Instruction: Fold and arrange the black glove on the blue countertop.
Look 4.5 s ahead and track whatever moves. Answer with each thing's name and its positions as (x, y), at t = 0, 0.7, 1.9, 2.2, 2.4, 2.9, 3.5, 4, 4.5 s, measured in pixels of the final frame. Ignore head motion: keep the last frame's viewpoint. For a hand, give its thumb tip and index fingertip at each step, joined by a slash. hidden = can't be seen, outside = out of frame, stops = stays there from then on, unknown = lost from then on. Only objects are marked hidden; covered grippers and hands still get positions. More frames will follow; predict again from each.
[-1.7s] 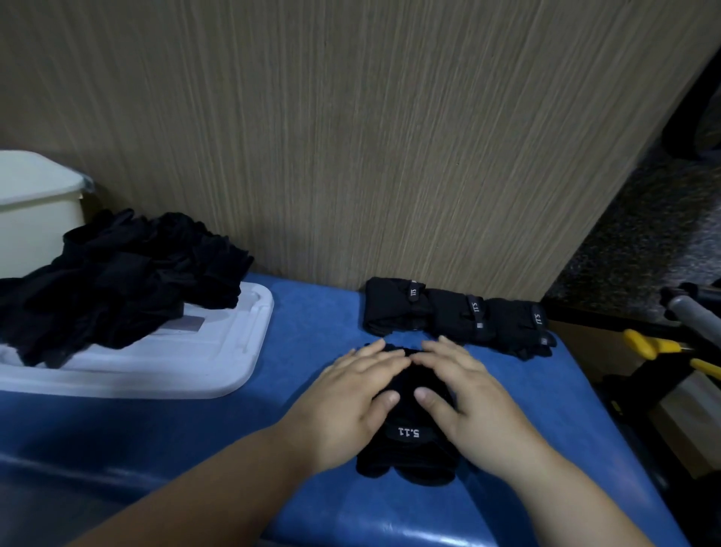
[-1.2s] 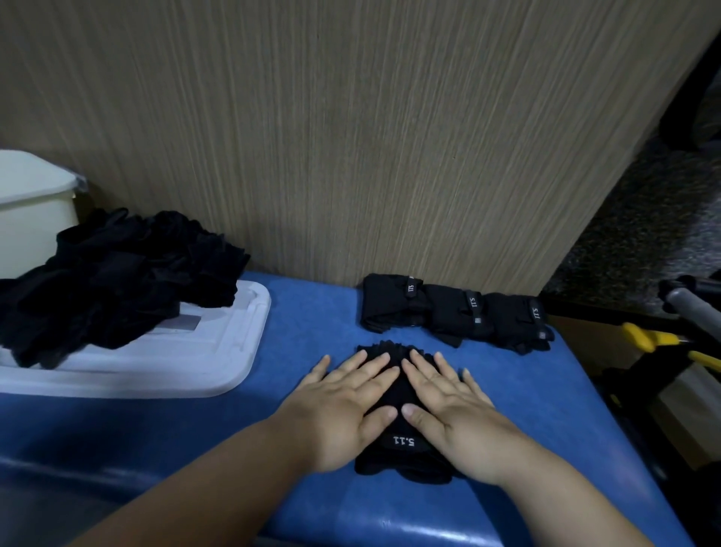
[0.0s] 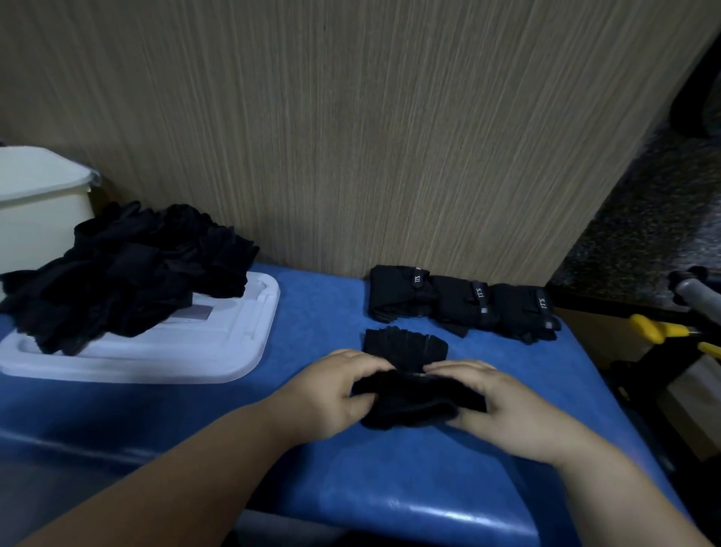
pair of black fingerless gloves: (410, 386) (398, 372) (392, 385) (373, 378) (363, 341) (336, 276) (335, 270) (344, 280) (344, 281)
left hand: (375, 396)/(401, 374) (364, 337)/(353, 309) (365, 356)/(326, 374) (359, 345)/(336, 352) (349, 323)/(337, 321) (320, 265)/(314, 266) (332, 268)/(314, 250) (334, 270)/(343, 254) (340, 276)/(339, 259)
right hand: (434, 419)/(414, 383) (421, 353)/(427, 327) (398, 379)/(420, 361) (373, 375)/(386, 376) (370, 332)/(371, 338) (353, 267)/(370, 255) (343, 266)/(358, 252) (349, 272)/(356, 258) (353, 278)/(355, 261)

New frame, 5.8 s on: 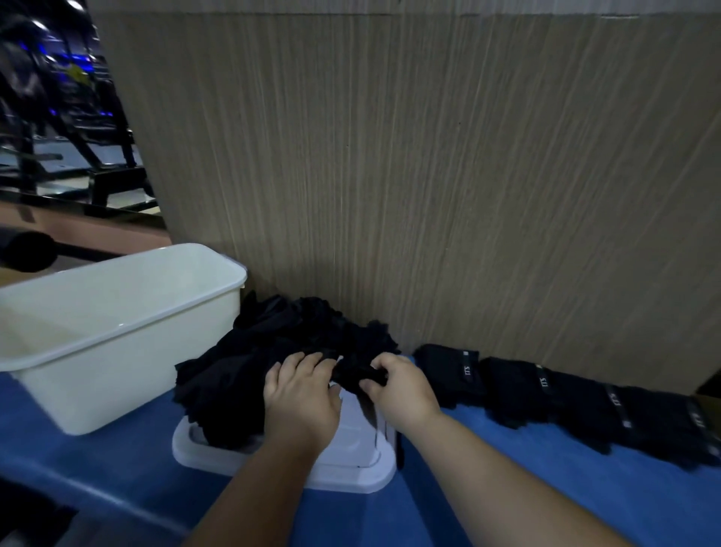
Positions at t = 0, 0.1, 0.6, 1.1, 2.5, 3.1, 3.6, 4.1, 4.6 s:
black fingerless glove: (363, 363) (377, 367) (505, 464) (529, 488) (519, 472) (543, 496) (557, 495) (533, 505) (509, 494)
left hand: (334, 395)/(329, 382) (341, 381)/(339, 364) (482, 473)/(504, 454) (511, 510)/(509, 503) (496, 467)/(469, 451) (489, 446)/(484, 438) (522, 472)/(519, 468) (511, 467)/(514, 462) (489, 467)/(503, 461)
right hand: (361, 377)/(367, 370) (377, 383)/(381, 374) (512, 487)/(509, 461) (541, 528)/(549, 497) (566, 517)/(549, 469) (572, 501)/(553, 461) (570, 501)/(576, 437) (567, 501)/(571, 458) (554, 497)/(566, 475)

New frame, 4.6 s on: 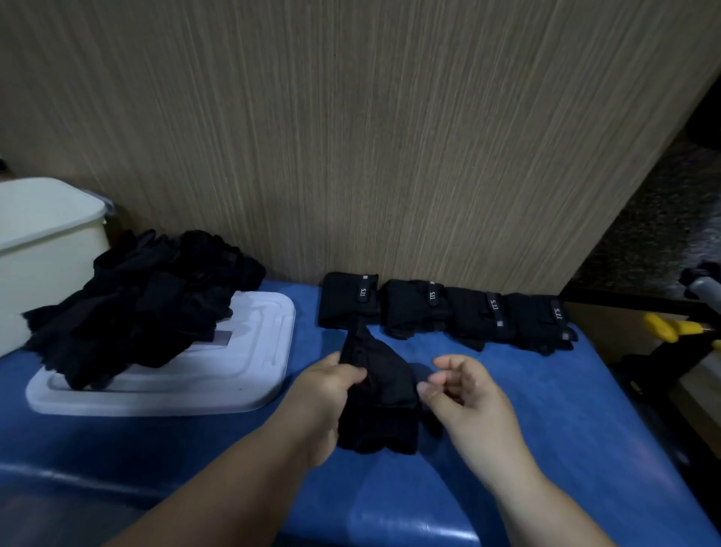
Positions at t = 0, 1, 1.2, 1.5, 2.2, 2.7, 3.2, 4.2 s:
black fingerless glove: (380, 391) (416, 406) (422, 407) (412, 419) (429, 424) (484, 414) (468, 405) (512, 417)
left hand: (363, 371)/(377, 364) (383, 364)/(361, 315) (419, 396)/(417, 360) (411, 430)/(409, 367) (419, 434)/(424, 379) (467, 417)/(469, 370) (461, 419)/(459, 370) (188, 317)/(174, 305)
right hand: (417, 387)/(427, 367) (435, 382)/(448, 382) (437, 393)/(458, 389) (412, 430)/(416, 419) (434, 391)/(445, 369) (488, 381)/(483, 368) (465, 392)/(471, 352) (238, 324)/(239, 307)

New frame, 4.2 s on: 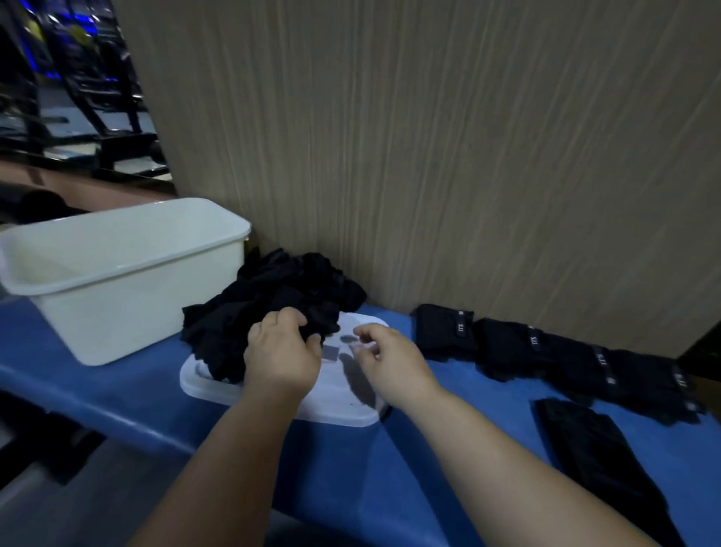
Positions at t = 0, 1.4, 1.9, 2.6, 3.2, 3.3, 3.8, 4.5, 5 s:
black fingerless glove: (310, 321) (487, 400) (526, 383) (540, 395) (532, 411) (526, 405) (535, 419) (552, 407) (551, 405)
left hand: (313, 330)/(300, 318) (475, 405)/(469, 388) (516, 403)/(510, 371) (540, 455)/(534, 422) (499, 400)/(488, 402) (487, 395)/(482, 400) (503, 389)/(488, 406) (539, 414)/(519, 421) (531, 363)/(520, 407)
right hand: (354, 342)/(352, 327) (536, 413)/(547, 401) (535, 434)/(536, 410) (562, 430)/(589, 431) (530, 430)/(570, 438) (544, 423)/(581, 436) (565, 424)/(579, 426) (551, 428)/(583, 419) (561, 415)/(586, 406)

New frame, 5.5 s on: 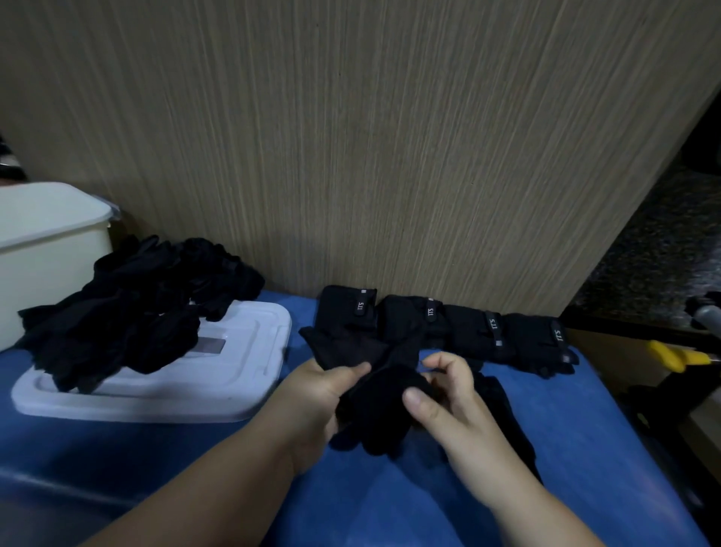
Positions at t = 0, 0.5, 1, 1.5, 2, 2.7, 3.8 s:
black fingerless glove: (505, 417) (505, 417) (505, 417) (505, 417) (493, 438) (496, 424) (422, 405)
black fingerless glove: (374, 389) (392, 396) (391, 414) (391, 413) (409, 430) (413, 431) (408, 474)
left hand: (367, 367)/(380, 355) (370, 359)/(376, 343) (390, 392)/(396, 362) (384, 407)/(407, 362) (402, 423)/(421, 374) (408, 427)/(437, 408) (401, 397)/(387, 352)
right hand: (403, 407)/(413, 364) (412, 394)/(439, 365) (388, 421)/(390, 374) (430, 412)/(422, 402) (485, 432)/(515, 433) (484, 401)/(473, 388) (438, 392)/(435, 367)

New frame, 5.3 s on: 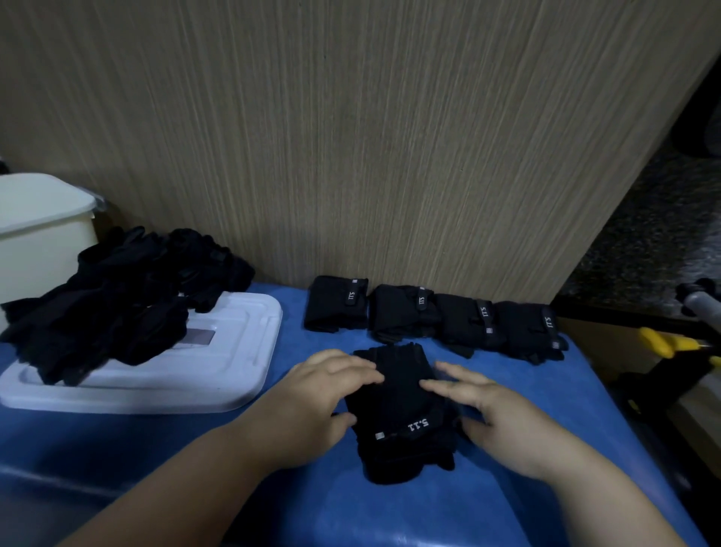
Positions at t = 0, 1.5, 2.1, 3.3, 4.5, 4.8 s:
black fingerless glove: (403, 404) (394, 383) (400, 394) (471, 336) (518, 324) (512, 327)
black fingerless glove: (397, 457) (394, 403) (403, 410) (471, 358) (518, 339) (513, 342)
left hand: (355, 411)/(388, 371) (371, 369)/(348, 316) (399, 422)/(388, 352) (458, 336)/(443, 330) (509, 308)/(511, 288) (511, 318)/(503, 299)
right hand: (457, 417)/(416, 384) (418, 377)/(424, 345) (417, 382)/(395, 348) (477, 343)/(483, 331) (526, 312)/(524, 288) (524, 313)/(524, 299)

